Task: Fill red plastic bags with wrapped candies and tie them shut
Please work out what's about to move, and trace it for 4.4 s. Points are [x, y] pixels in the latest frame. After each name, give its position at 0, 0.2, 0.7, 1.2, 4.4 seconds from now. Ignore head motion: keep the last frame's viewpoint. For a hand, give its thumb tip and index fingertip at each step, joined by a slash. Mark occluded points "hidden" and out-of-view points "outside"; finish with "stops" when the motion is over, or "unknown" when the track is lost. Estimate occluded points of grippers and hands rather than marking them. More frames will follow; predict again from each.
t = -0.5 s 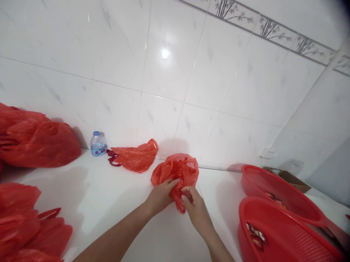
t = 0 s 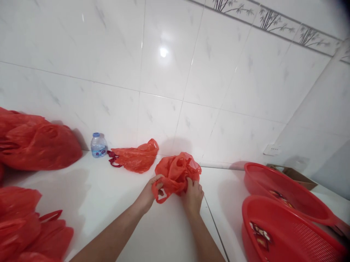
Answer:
red plastic bag: [170, 182] [165, 184] [151, 197] [162, 203] hidden
red bag of spare bags: [184, 170] [183, 171] [181, 163] stops
left hand: [167, 180]/[166, 185] [149, 175]/[145, 183] [127, 177]/[127, 174] [139, 195]/[135, 199] unknown
right hand: [187, 190]/[188, 179] [191, 186]/[192, 180] [189, 184]/[196, 174] [174, 217]/[169, 221] unknown

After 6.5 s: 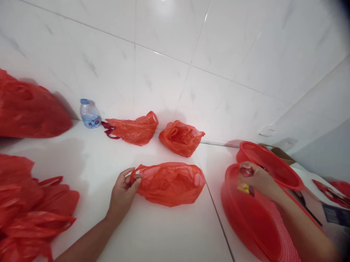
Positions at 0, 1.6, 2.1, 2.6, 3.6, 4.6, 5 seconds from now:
red plastic bag: [171, 183] [168, 183] [169, 183] [172, 185] [169, 190] [171, 171] [162, 171]
handful of red and yellow wrapped candies: [246, 182] [167, 184] [167, 184] [167, 184] [167, 184] hidden hidden
dark red wrapped candies: hidden hidden hidden [240, 172] [172, 195] hidden hidden
left hand: [140, 178]/[134, 169] [142, 179]/[138, 170] [142, 179]/[138, 170] [142, 181]/[137, 170] [145, 183]/[137, 167] [131, 173]/[119, 142] [155, 172]/[150, 154]

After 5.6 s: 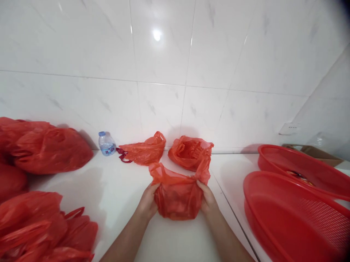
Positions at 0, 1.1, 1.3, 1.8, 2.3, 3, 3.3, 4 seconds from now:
red plastic bag: [178, 195] [181, 197] [183, 197] [186, 199] [187, 200] [184, 200] [186, 201] [185, 195]
left hand: [165, 183]/[166, 179] [173, 180]/[170, 183] unknown
right hand: [195, 181]/[193, 178] [194, 176]/[189, 178] [185, 188]/[180, 176] [186, 180]/[190, 189] [184, 182]/[185, 184] [182, 187]/[183, 175] [188, 184]/[186, 183] [207, 178]/[205, 176]

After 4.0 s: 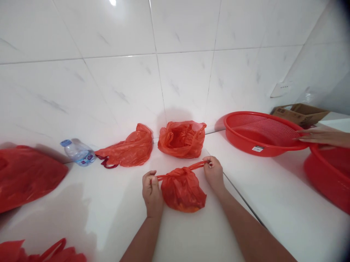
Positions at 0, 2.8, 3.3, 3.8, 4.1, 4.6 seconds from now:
red plastic bag: [183, 191] outside outside hidden hidden hidden
red bag of spare bags: [182, 140] [182, 140] [182, 140] [182, 140] [184, 140] [183, 147]
left hand: [155, 178]/[159, 180] outside outside [177, 157]/[183, 148] [181, 141]/[182, 127] [183, 144]/[189, 138]
right hand: [204, 164]/[202, 161] [190, 173]/[192, 174] [188, 173]/[189, 178] [193, 166]/[192, 155] [192, 163]/[194, 147] [199, 163]/[199, 149]

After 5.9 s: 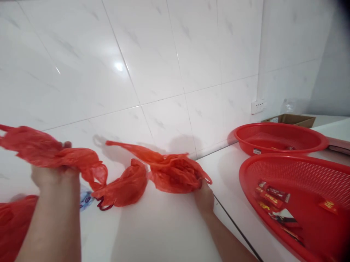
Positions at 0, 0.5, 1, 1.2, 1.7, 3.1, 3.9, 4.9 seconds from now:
red plastic bag: hidden [125, 216] [159, 247] [152, 229] outside [161, 261] [180, 247] [174, 246]
red bag of spare bags: [176, 174] [180, 166] stops
right hand: [197, 185]/[197, 181] [183, 195]/[183, 187] [165, 254]/[166, 236] [193, 219]/[192, 209] outside [200, 245]/[198, 232] outside/[188, 226] [209, 216]/[206, 208]

